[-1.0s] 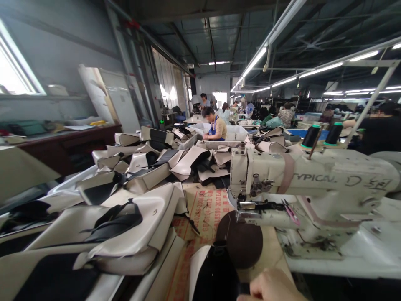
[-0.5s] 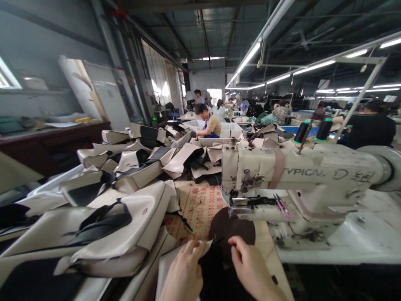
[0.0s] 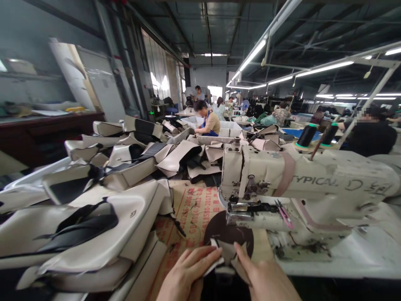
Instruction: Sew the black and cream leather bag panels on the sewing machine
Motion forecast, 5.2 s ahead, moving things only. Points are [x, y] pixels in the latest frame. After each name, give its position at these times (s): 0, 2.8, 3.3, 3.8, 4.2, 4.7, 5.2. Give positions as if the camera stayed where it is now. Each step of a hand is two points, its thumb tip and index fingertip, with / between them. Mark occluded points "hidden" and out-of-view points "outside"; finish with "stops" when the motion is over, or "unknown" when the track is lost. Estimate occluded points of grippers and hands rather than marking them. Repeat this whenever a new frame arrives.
black and cream leather bag panel: [223, 274] [237, 289] [236, 286] [230, 284] [231, 283] [224, 292] [220, 280]

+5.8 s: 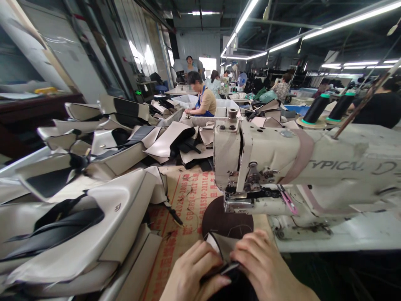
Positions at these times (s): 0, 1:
black and cream leather bag panel: [228, 274] [228, 288]
left hand: [228, 277]/[222, 274] [221, 267]/[226, 251]

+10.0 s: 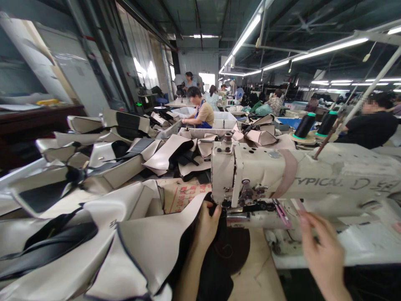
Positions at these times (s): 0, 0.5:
right hand: [300, 225]/[298, 217] [335, 250]/[337, 232]

